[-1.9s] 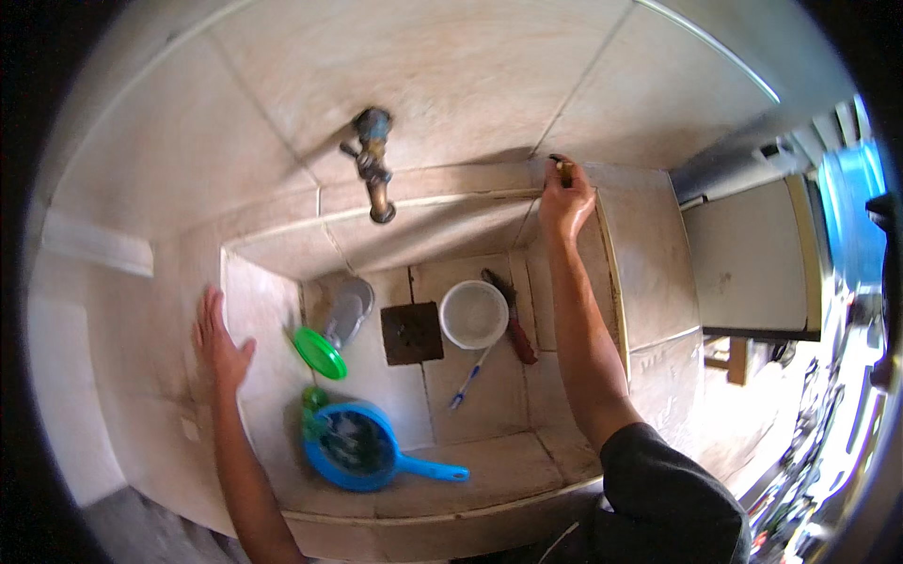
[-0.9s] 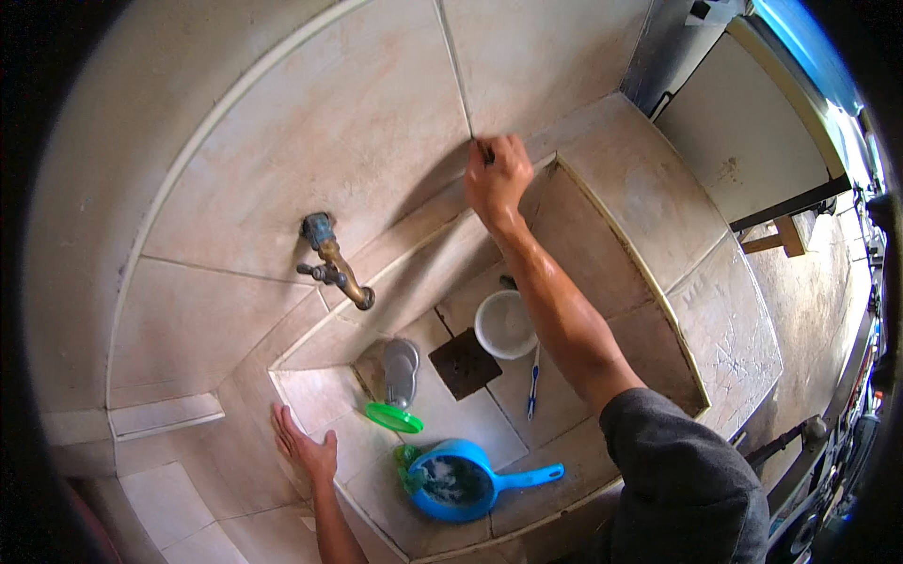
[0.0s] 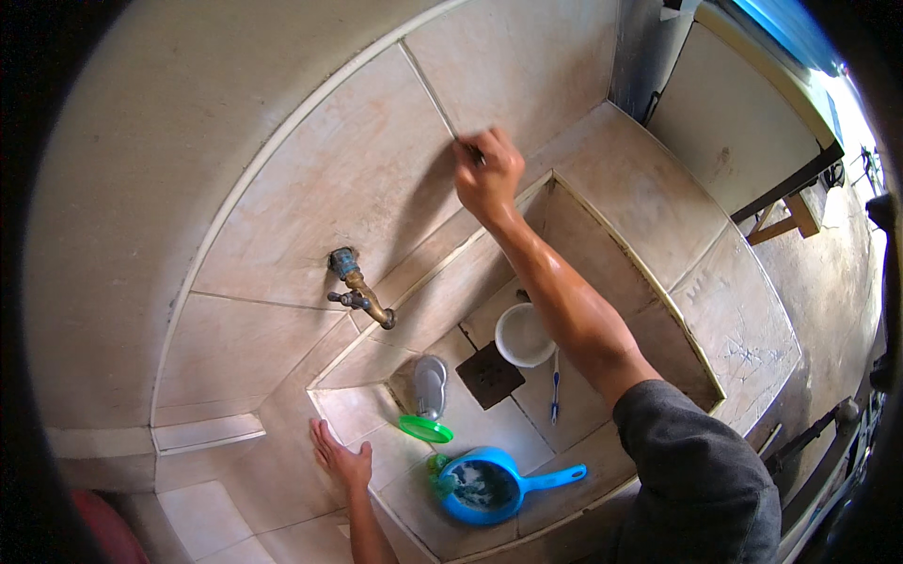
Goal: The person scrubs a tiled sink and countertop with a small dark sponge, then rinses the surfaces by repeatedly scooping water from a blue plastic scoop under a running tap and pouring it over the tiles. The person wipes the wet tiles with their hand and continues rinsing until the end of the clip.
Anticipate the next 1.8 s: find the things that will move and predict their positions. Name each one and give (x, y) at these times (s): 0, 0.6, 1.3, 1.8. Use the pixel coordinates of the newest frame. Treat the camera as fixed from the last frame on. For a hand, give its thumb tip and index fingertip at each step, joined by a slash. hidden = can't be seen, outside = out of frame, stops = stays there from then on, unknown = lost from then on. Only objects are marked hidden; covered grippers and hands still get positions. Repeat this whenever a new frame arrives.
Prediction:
small dark sponge: (470, 149) (537, 227) (617, 339) (437, 174)
left hand: (365, 445)/(322, 421) (416, 432)/(384, 407) (606, 344)/(606, 326) (422, 180)/(438, 166)
right hand: (453, 137)/(459, 134) (479, 330)/(476, 328) (627, 392)/(624, 383) (755, 409)/(766, 391)

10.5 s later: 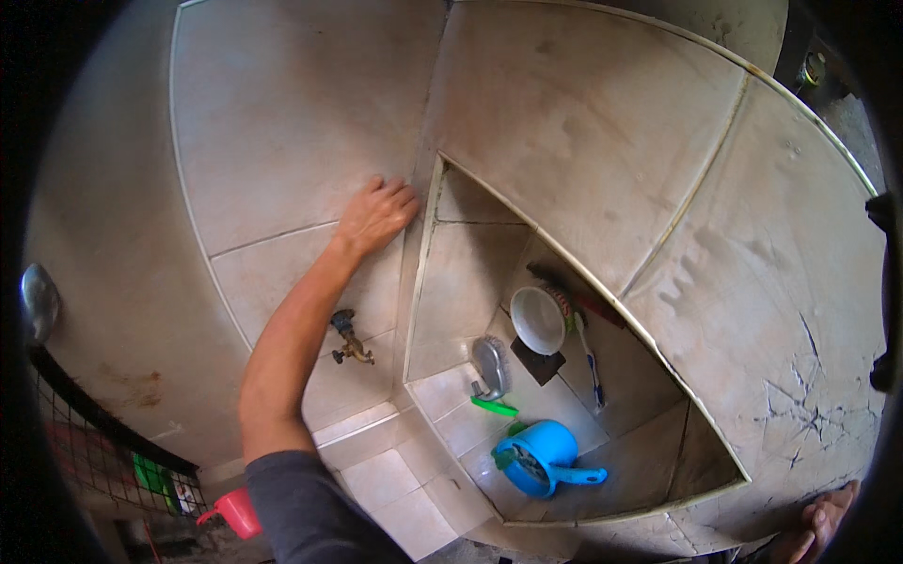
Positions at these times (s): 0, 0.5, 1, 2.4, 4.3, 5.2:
left hand: (390, 214)/(391, 212) (374, 215)/(374, 212) (371, 219)/(371, 216) (407, 218)/(405, 218) (430, 227)/(425, 206) (446, 144)/(444, 136)
right hand: (806, 537)/(817, 508) (799, 547)/(817, 514) (794, 555)/(815, 513) (801, 534)/(814, 501) (812, 481)/(820, 469) (807, 484)/(811, 478)

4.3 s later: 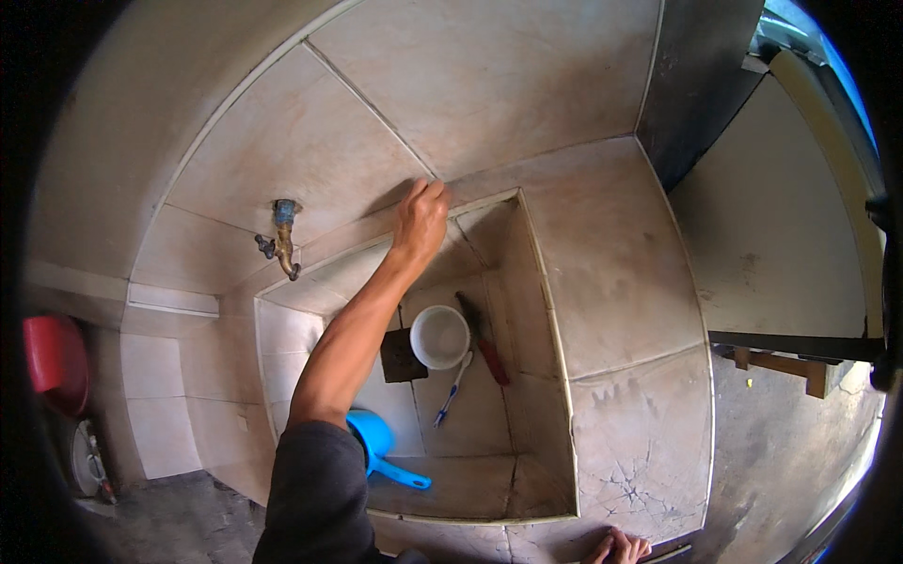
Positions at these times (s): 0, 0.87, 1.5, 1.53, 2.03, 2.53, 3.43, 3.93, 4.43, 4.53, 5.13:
small dark sponge: hidden (515, 171) (589, 149) (590, 148) (592, 136) (594, 126) (594, 130) (594, 132) (614, 130) (617, 130) (527, 183)
left hand: (433, 209)/(447, 192) (507, 174)/(509, 166) (601, 152)/(600, 142) (603, 150)/(601, 140) (602, 146)/(599, 134) (589, 140)/(593, 130) (607, 130)/(610, 126) (594, 129)/(596, 125) (599, 137)/(598, 129) (603, 138)/(603, 130) (533, 188)/(533, 188)
right hand: (611, 536)/(617, 531) (607, 537)/(610, 534) (601, 550)/(606, 541) (601, 550)/(606, 540) (601, 544)/(607, 537) (597, 550)/(605, 542) (597, 553)/(607, 544) (596, 554)/(606, 546) (600, 553)/(608, 543) (599, 553)/(607, 544) (598, 541)/(607, 533)

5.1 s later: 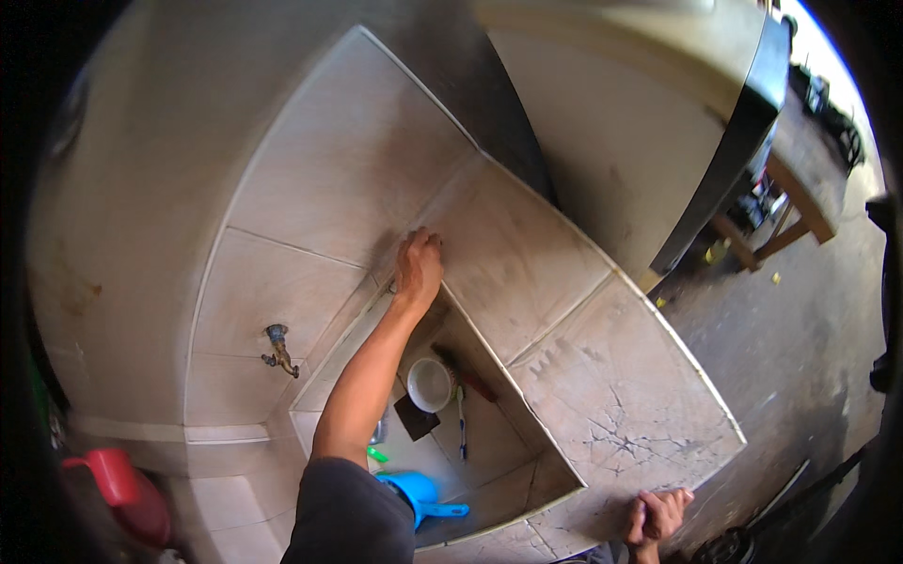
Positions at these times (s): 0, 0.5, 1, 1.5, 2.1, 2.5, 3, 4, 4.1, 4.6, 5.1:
small dark sponge: (427, 237) (540, 348) (476, 535) (496, 533) (557, 309) (494, 167) (567, 233) (508, 525) (501, 544) (451, 533) (523, 507)
left hand: (433, 238)/(436, 237) (543, 354)/(547, 343) (474, 526)/(471, 518) (483, 522)/(479, 516) (474, 541)/(465, 533) outside (464, 547)/(462, 541) outside outside outside outside
right hand: (638, 507)/(643, 496) (644, 468)/(652, 454) (472, 551)/(463, 529) (502, 541)/(501, 527) (551, 345)/(536, 305) (501, 199)/(492, 176) (566, 265)/(555, 232) (535, 518)/(558, 495) (492, 548)/(498, 524) (441, 552)/(438, 529) (505, 506)/(503, 487)

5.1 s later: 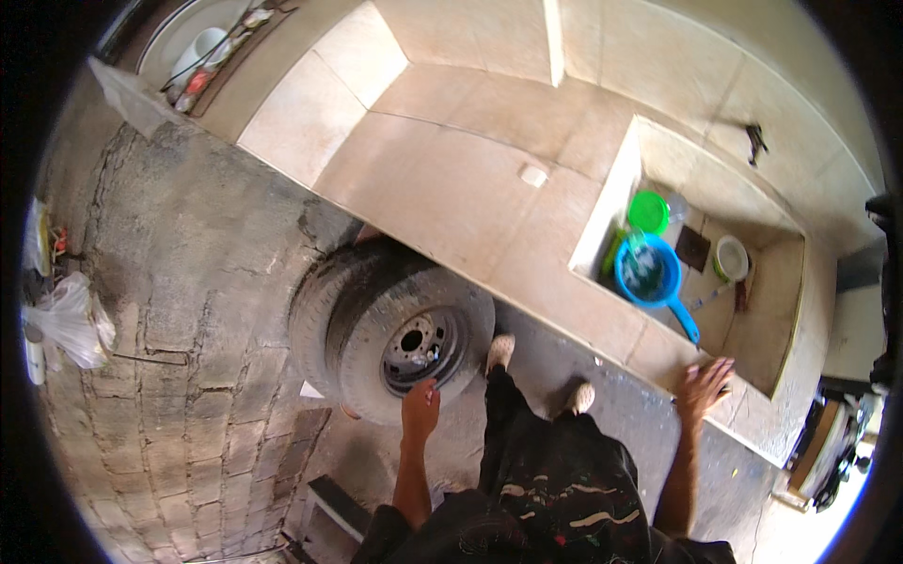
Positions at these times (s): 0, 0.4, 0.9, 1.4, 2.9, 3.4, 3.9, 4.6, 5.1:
small dark sponge: (710, 379) (490, 217) (482, 156) hidden outside (536, 61) (559, 63) (515, 34) outside
left hand: (437, 392)/(435, 381) (415, 302)/(413, 291) (378, 289)/(377, 280) (416, 221)/(412, 207) (407, 230)/(408, 227) (403, 230)/(403, 229) (394, 229)/(394, 230) (410, 231)/(410, 228) (403, 228)/(403, 225)
right hand: (692, 366)/(722, 357) (463, 231)/(481, 199) (446, 170)/(463, 146) (543, 122)/(549, 125) (495, 41)/(476, 30) (533, 74)/(518, 55) (558, 44)/(564, 45) (511, 46)/(497, 28) (403, 11)/outside

